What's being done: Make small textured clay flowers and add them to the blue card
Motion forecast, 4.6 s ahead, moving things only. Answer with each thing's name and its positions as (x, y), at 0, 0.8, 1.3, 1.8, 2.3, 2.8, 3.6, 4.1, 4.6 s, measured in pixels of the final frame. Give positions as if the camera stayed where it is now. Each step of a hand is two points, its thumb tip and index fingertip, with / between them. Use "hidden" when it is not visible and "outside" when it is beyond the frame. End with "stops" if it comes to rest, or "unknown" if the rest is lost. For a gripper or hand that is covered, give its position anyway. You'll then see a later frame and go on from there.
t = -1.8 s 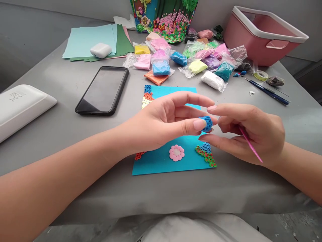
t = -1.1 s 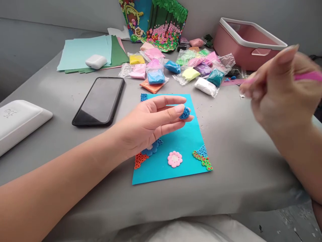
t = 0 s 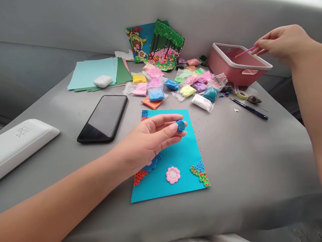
small textured blue clay flower: (180, 126) (183, 121) (185, 126) (185, 126) (185, 126) (185, 126) (187, 128) (181, 126) (181, 127)
pink sculpting tool: (252, 49) (216, 115) (213, 117) (212, 122) (211, 124) (212, 127) (212, 121) (235, 78) (246, 59)
right hand: (255, 48)/(253, 52) (220, 115)/(222, 110) (214, 118)/(218, 114) (208, 127)/(212, 118) (209, 126)/(211, 122) (210, 127)/(212, 124) (208, 125)/(211, 123) unknown

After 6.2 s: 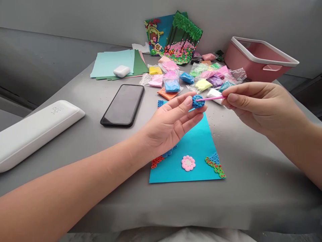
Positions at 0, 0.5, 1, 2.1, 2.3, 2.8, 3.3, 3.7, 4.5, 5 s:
small textured blue clay flower: (198, 101) (200, 105) (194, 95) (172, 171) (172, 172) (199, 160) (199, 160) (199, 160) (196, 159) (195, 158)
pink sculpting tool: (221, 97) (228, 92) (234, 88) (205, 117) (204, 118) (217, 109) (222, 117) stops
blue decorated card: (186, 140) (186, 140) (186, 140) (186, 140) (186, 140) (190, 137) (204, 132) (201, 130) stops
left hand: (195, 96)/(194, 95) (198, 98)/(198, 98) (195, 87)/(197, 87) (172, 171)/(175, 170) (173, 174)/(178, 168) (167, 168)/(177, 138) (211, 163)/(203, 133) (187, 122)/(202, 122) (184, 154)/(198, 137) (183, 148)/(199, 134)
right hand: (222, 97)/(223, 94) (234, 92)/(233, 87) (240, 86)/(241, 81) (214, 119)/(211, 115) (213, 120)/(211, 117) (220, 110)/(222, 108) (224, 138)/(222, 138) (199, 173)/(196, 156) (198, 168)/(191, 158) (196, 164)/(193, 158)

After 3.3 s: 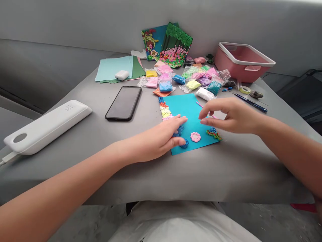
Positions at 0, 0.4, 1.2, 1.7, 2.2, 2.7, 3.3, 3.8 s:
left hand: (189, 141)/(188, 122) (173, 113)/(186, 113) (171, 137)/(184, 126) (170, 133)/(185, 123) (169, 131)/(185, 123) (174, 127)/(182, 126) (162, 104)/(160, 106) (124, 105)/(115, 101)
right hand: (200, 122)/(200, 124) (182, 151)/(180, 138) (182, 147)/(176, 140) (180, 145)/(177, 139) (179, 146)/(178, 142) (184, 141)/(181, 140) (188, 133)/(180, 131) (206, 110)/(202, 110)

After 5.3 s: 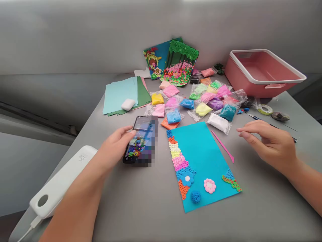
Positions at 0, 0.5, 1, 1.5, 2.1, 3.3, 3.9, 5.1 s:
bag of green clay: (216, 85) (216, 85) (216, 85) (216, 85) (216, 85) (216, 78) (176, 118) (165, 98)
left hand: (136, 129)/(132, 127) (132, 141)/(125, 131) (142, 146)/(134, 136) (130, 137)/(121, 120) (127, 113)/(130, 121) (114, 134)/(120, 137) (167, 119)/(168, 118) (160, 92)/(150, 95)
right hand: (242, 134)/(237, 134) (242, 132)/(238, 134) (244, 130)/(239, 132) (237, 134)/(232, 133) (232, 141)/(227, 142) (208, 75)/(211, 70) (162, 124)/(186, 124) (178, 100)/(185, 104)

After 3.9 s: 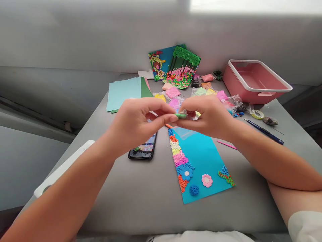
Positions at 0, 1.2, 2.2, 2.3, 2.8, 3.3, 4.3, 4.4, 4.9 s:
bag of green clay: (181, 116) (173, 98) (181, 105) (181, 105) (201, 76) (197, 100) (197, 100) (197, 100) hidden
bag of dark teal clay: (225, 115) (225, 115) (225, 115) (225, 115) (225, 115) (225, 115) (209, 105) (206, 104) (169, 93)
bag of pale yellow clay: (203, 112) (203, 112) (203, 112) (203, 112) (203, 112) (203, 112) (190, 116) (190, 119) (190, 119)
left hand: (175, 116)/(175, 116) (169, 93)/(159, 95) (184, 115)/(174, 123) (182, 114)/(173, 122) (147, 88)/(158, 85) (140, 99)/(153, 79) (168, 98)/(168, 98) (180, 106)/(177, 102) (171, 97)/(171, 93)
right hand: (170, 120)/(190, 122) (184, 100)/(190, 105) (176, 121)/(187, 124) (177, 120)/(186, 124) (213, 74)/(223, 64) unknown

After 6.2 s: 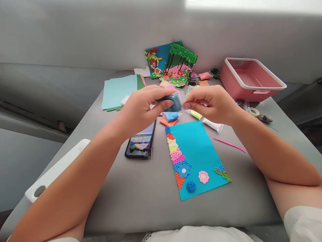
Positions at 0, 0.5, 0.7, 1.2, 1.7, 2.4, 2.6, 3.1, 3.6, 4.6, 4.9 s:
bag of dark teal clay: (172, 101) (172, 94) (180, 93) (186, 87) (172, 95) (174, 99) (173, 99) (171, 103) (177, 95) (180, 103) (181, 101)
left hand: (168, 102)/(176, 96) (182, 106)/(168, 117) (186, 98)/(166, 113) (192, 100)/(177, 103) (184, 110)/(181, 81) (178, 109)/(183, 88) (177, 109)/(183, 90) (174, 111)/(177, 96) (180, 106)/(170, 105) (176, 107)/(169, 114) (179, 110)/(174, 104)
right hand: (183, 106)/(184, 110) (178, 104)/(185, 111) (178, 104)/(186, 111) (191, 94)/(195, 103) (181, 99)/(185, 107) (180, 113)/(186, 113) (178, 113)/(187, 114) (177, 107)/(183, 111) (176, 106)/(184, 111) (183, 110)/(186, 115) (186, 105)/(197, 109)

